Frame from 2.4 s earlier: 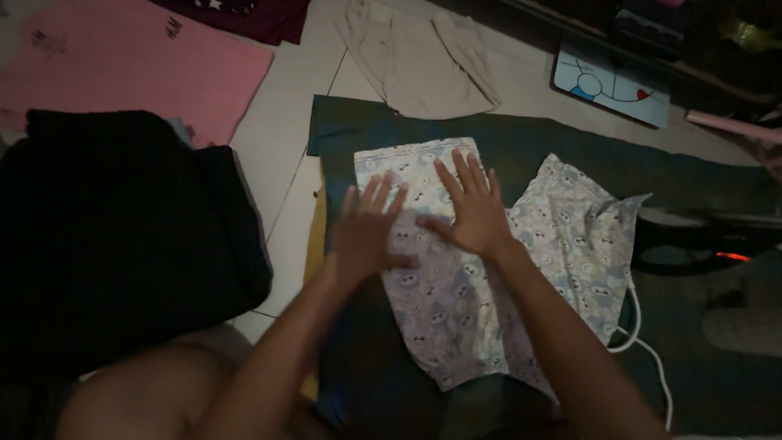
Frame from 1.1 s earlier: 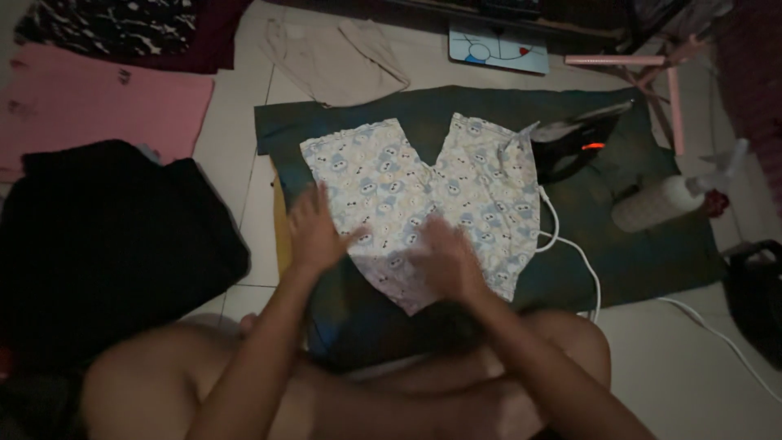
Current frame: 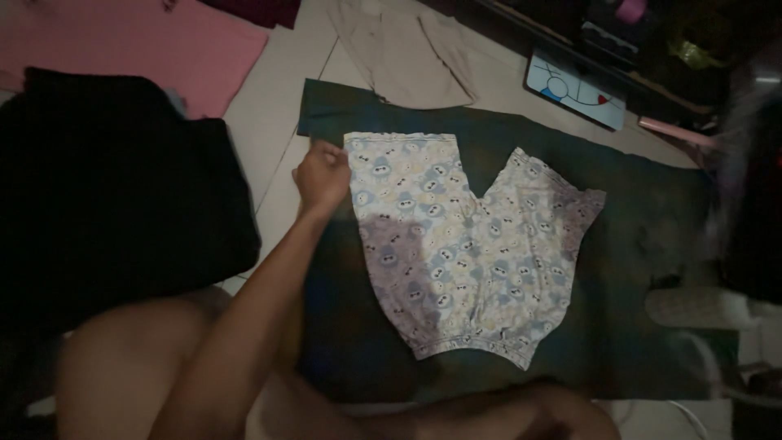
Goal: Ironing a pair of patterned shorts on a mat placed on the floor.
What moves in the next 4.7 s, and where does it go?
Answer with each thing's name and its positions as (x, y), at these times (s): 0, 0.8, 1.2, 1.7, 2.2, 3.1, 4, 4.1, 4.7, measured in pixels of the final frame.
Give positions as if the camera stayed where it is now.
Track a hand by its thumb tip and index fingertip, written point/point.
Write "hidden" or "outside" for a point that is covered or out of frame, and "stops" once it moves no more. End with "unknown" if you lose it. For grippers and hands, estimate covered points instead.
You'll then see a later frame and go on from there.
white and blue patterned shorts: (477, 244) (472, 229) (473, 227) (479, 221) (486, 235) stops
black and pink corded iron: (751, 208) (386, 219) (381, 210) (417, 230) (419, 260) (418, 211) (397, 160) (392, 172) (374, 181)
left hand: (344, 153)/(339, 157) (340, 134)/(331, 142) (332, 128)/(329, 132) (324, 130)/(323, 136) (390, 108)/(392, 103) (361, 212)/(337, 179) (345, 185)/(331, 195) (345, 178)/(329, 192) (319, 149)/(318, 149)
right hand: (679, 184)/(682, 197) (380, 187)/(395, 210) (375, 181)/(390, 200) (413, 201)/(429, 209) (418, 235)/(434, 246) (417, 191)/(438, 206) (390, 136)/(414, 150) (385, 145)/(407, 159) (371, 159)/(397, 172)

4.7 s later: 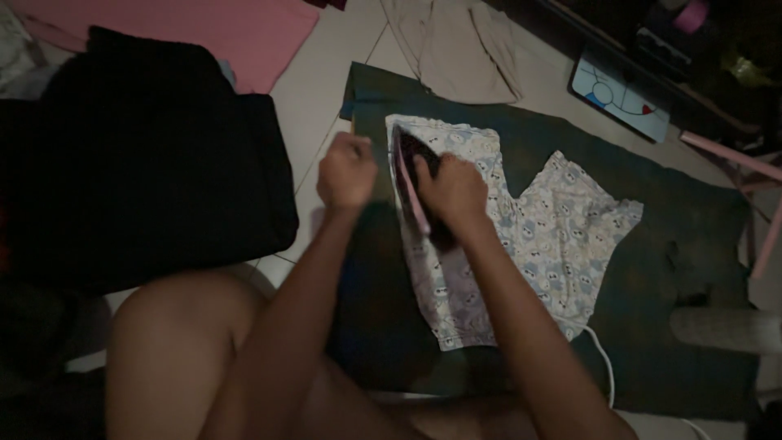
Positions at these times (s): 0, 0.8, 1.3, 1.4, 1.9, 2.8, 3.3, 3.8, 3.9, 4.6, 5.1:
black and pink corded iron: (422, 186) (502, 186) (486, 256) (486, 224) (435, 236) (505, 212) (482, 268) (466, 244) (445, 262) (467, 249) (690, 252)
left hand: (365, 147)/(364, 147) (423, 222)/(417, 160) (402, 230)/(387, 165) (395, 241)/(380, 174) (366, 165)/(358, 128) (421, 207)/(411, 160) (407, 181)/(383, 134) (403, 198)/(412, 162) (386, 191)/(396, 155) (390, 181)/(402, 146) (467, 329)/(473, 318)
right hand: (418, 162)/(441, 177) (500, 160)/(519, 180) (478, 228)/(496, 242) (479, 195)/(496, 211) (425, 208)/(446, 218) (499, 186)/(517, 209) (470, 250)/(488, 260) (454, 212)/(461, 235) (436, 234)/(452, 244) (453, 225)/(469, 237) (676, 260)/(698, 259)

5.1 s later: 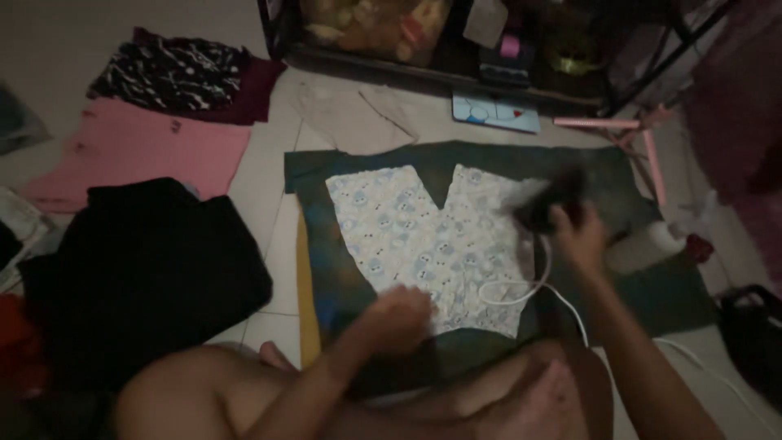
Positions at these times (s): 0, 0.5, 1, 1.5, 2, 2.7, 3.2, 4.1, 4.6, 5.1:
white and blue patterned shorts: (437, 251) (445, 254) (455, 253) (450, 251) (459, 247) (469, 255) (383, 237) (372, 242) stops
black and pink corded iron: (552, 202) (611, 238) (606, 235) (603, 232) stops
left hand: (420, 330)/(421, 318) (415, 346)/(433, 328) (419, 338)/(430, 323) (436, 296)/(444, 286) (443, 277)/(447, 259) (409, 148)/(417, 130) (359, 143)/(342, 103) (410, 330)/(417, 320) (432, 327)/(415, 273) (413, 292)/(399, 241)
right hand: (553, 213)/(571, 206) (598, 249)/(612, 248) (587, 248)/(597, 252) (581, 247)/(589, 259) (462, 317)/(474, 270) (628, 194)/(611, 190) (466, 166)/(474, 164) (492, 290)/(496, 266) (447, 284)/(455, 244) (597, 252)/(646, 253)

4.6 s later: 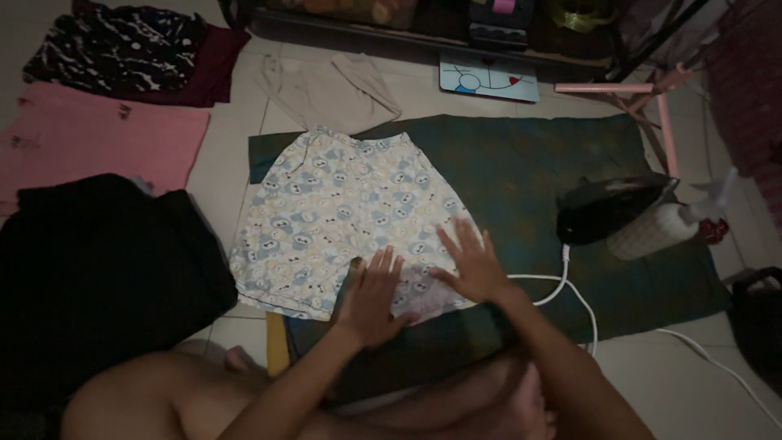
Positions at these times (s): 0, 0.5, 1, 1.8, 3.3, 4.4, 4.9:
black and pink corded iron: (607, 208) (607, 208) (622, 167) (392, 207) (409, 265) (444, 281) (435, 236)
left hand: (415, 315)/(396, 258) (395, 278)/(379, 223) (399, 302)/(370, 232) (334, 276)/(310, 220) (356, 267)/(321, 206) (387, 307)/(356, 238) (280, 235)/(246, 204)
right hand: (433, 269)/(442, 225) (601, 233)/(656, 235) (635, 158)/(659, 157) (382, 186)/(399, 177) (405, 244)/(419, 228) (445, 270)/(451, 250) (428, 225)/(435, 212)

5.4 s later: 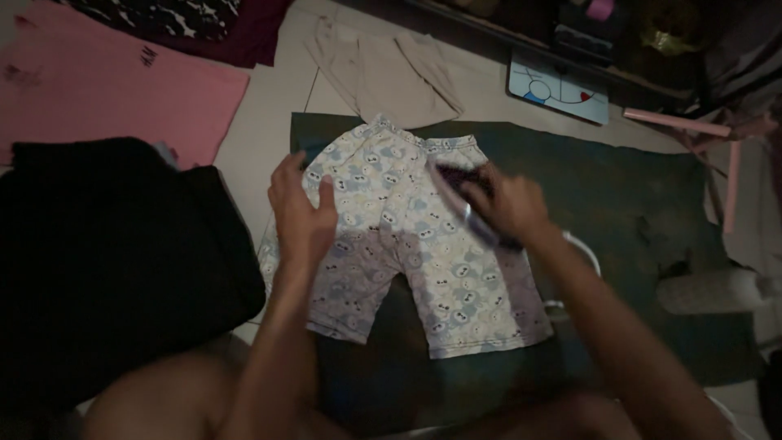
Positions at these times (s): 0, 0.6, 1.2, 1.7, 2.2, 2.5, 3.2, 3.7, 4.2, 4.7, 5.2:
black and pink corded iron: (470, 204) (448, 362) (501, 294) (507, 244) (548, 328) (544, 323) (556, 377) outside (713, 229) (734, 253) (734, 253)
left hand: (325, 180)/(299, 153) (313, 181)/(289, 159) (314, 185)/(293, 163) (347, 200)/(332, 174) (388, 226)/(392, 201) (386, 221)/(388, 200) (361, 212)/(362, 197) (362, 226)/(360, 205) (366, 223)/(362, 205) (357, 224)/(352, 205) (355, 167)/(360, 151)
right hand: (465, 192)/(479, 175) (475, 338)/(471, 310) (489, 274)/(484, 256) (487, 233)/(478, 206) (502, 305)/(485, 278) (499, 304)/(490, 281) (513, 349)/(501, 326) (681, 204)/(705, 199) (623, 221)/(635, 221) (614, 243)/(670, 237) (382, 322)/(372, 311)

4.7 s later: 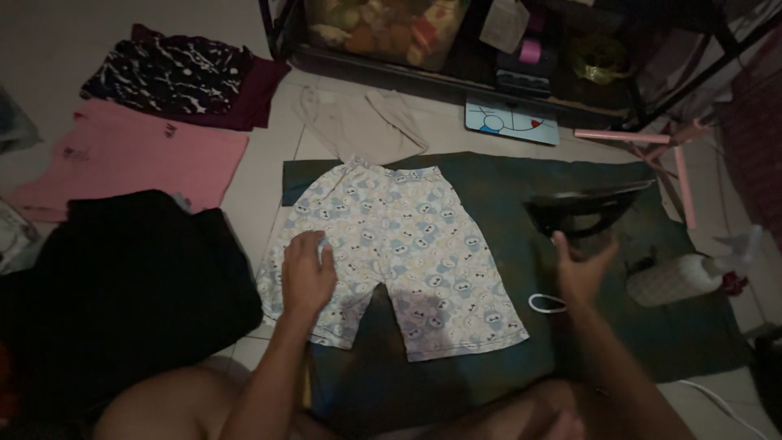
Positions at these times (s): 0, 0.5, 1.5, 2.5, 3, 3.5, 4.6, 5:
white and blue patterned shorts: (384, 254) (384, 254) (385, 255) (427, 232) (479, 303) (381, 151) (376, 241) (368, 243)
left hand: (327, 249)/(322, 234) (321, 203)/(324, 190) (319, 196)/(329, 186) (343, 132)/(334, 121) (291, 259)/(298, 207) (278, 15)/(283, 18) (309, 279)/(289, 274) (304, 290)/(283, 272)
right hand: (554, 239)/(599, 227) (356, 329)/(347, 322) (268, 334)/(265, 289) (519, 245)/(521, 246) (771, 229)/(750, 222) (608, 82)/(602, 71) (459, 287)/(462, 266) (423, 290)/(442, 249)

